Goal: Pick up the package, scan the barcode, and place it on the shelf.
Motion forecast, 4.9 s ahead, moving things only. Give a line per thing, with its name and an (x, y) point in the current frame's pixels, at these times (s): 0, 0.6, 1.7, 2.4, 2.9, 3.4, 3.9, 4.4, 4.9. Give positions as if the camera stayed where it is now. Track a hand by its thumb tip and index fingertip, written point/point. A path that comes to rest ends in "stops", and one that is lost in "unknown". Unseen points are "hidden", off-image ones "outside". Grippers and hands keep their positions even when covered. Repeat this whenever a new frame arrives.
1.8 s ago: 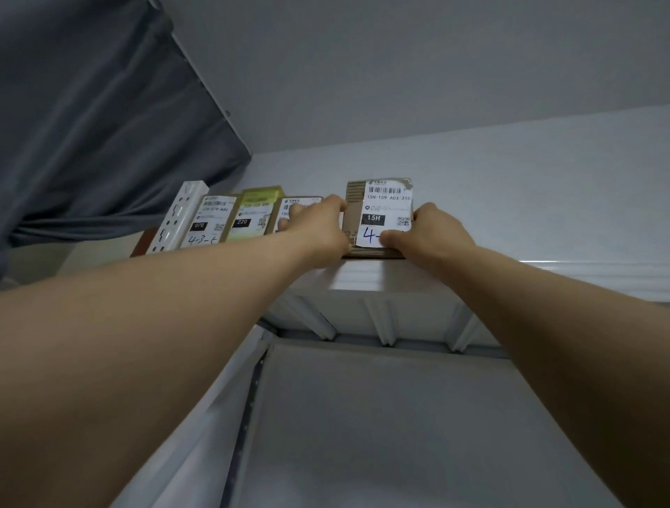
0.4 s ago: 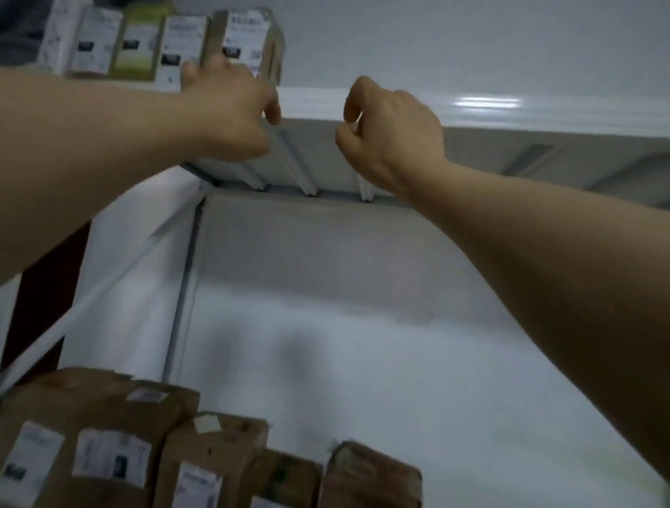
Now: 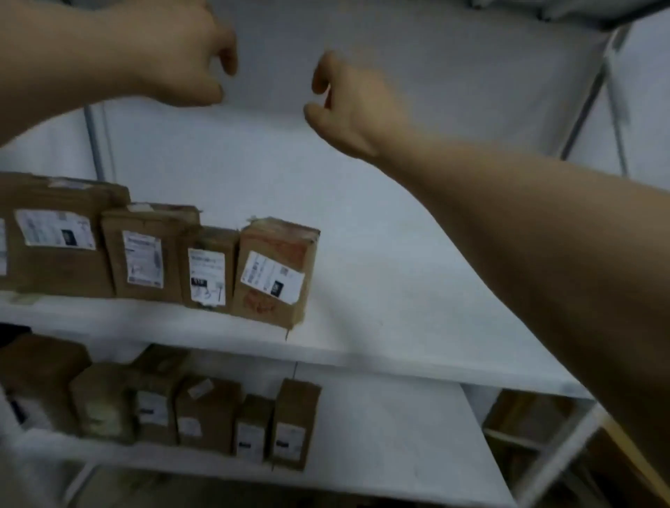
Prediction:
left hand: (225, 99)/(227, 63) outside outside outside outside outside outside outside outside
right hand: (310, 103)/(320, 86) outside outside outside outside outside outside outside outside

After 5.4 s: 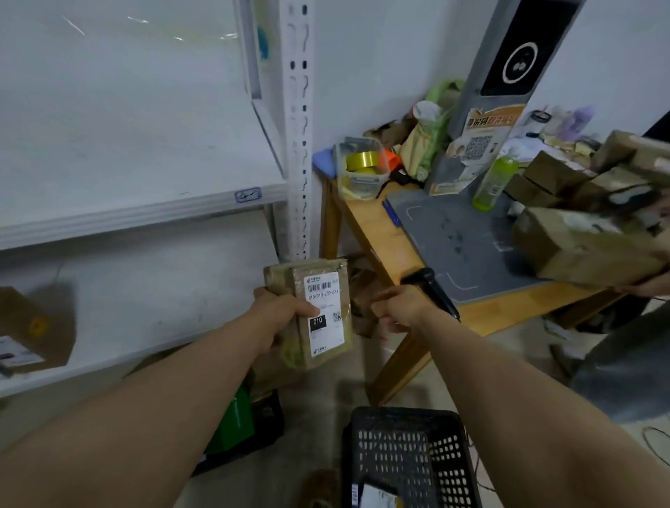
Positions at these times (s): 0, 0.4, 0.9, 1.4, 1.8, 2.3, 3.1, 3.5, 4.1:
tape-wrapped box labeled 010: (312, 312) (345, 293) (314, 294) (288, 298) (301, 296) (346, 287) (296, 281) outside hidden
black handheld barcode scanner: (432, 289) (427, 283) (397, 282) (361, 270) (383, 268) (422, 285) hidden hidden hidden
left hand: (322, 314)/(289, 295) (352, 292)/(319, 280) (323, 294)/(285, 287) (300, 294)/(257, 292) (311, 295)/(271, 289) (353, 288)/(317, 277) (287, 288)/(282, 268) outside unknown
right hand: (377, 310)/(374, 304) (427, 291)/(432, 290) (390, 295)/(383, 288) (342, 276)/(341, 277) (365, 274)/(366, 273) (423, 289)/(423, 292) (326, 276)/(312, 249) outside unknown

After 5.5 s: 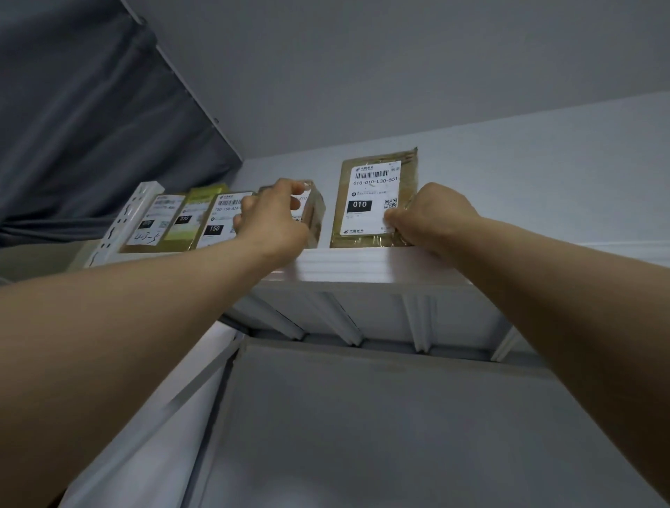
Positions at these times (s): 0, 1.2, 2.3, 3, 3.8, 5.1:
left hand: (296, 230)/(301, 184) (319, 279)/(330, 253) unknown
right hand: (392, 213)/(407, 220) (413, 236)/(409, 235) unknown

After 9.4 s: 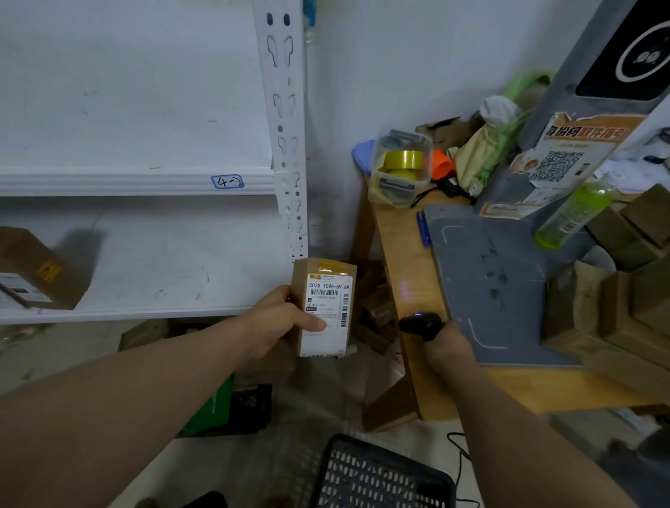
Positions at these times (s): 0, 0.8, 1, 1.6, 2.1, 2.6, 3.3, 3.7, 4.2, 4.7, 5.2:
small box with yellow tape and white label: (325, 307) outside hidden hidden hidden hidden hidden hidden hidden hidden hidden
black handheld barcode scanner: (427, 329) hidden hidden hidden hidden hidden hidden hidden hidden (441, 341) (441, 341)
left hand: (321, 328)/(315, 298) outside unknown
right hand: (434, 343)/(446, 332) outside unknown

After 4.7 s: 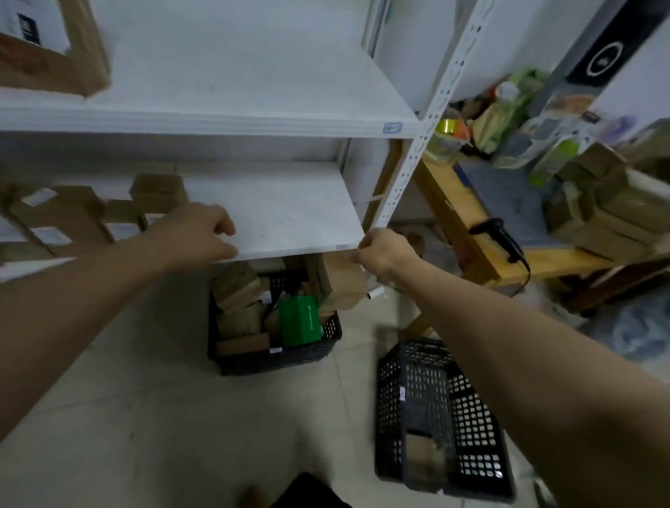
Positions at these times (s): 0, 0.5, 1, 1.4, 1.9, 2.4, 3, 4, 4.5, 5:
large cardboard box labeled 032, 3-1-13: (425, 459) (425, 459) (425, 459) (425, 459) (425, 459) (494, 413) (548, 307) (438, 252) (443, 224) (448, 221)
left hand: (238, 253)/(234, 234) (397, 398)/(392, 389) (473, 437)/(472, 433) (430, 428)/(423, 426) (413, 422)/(409, 434) (468, 370)/(464, 398) (513, 320)/(512, 308) (424, 246)/(423, 232) (442, 218)/(417, 205) (446, 215)/(419, 203)
right hand: (352, 254)/(361, 257) (491, 410)/(492, 414) (509, 432)/(508, 436) (468, 449)/(468, 452) (437, 440)/(436, 456) (529, 401)/(523, 415) (583, 301)/(556, 312) (446, 218)/(426, 218) (475, 224)/(476, 223) (495, 241)/(500, 241)

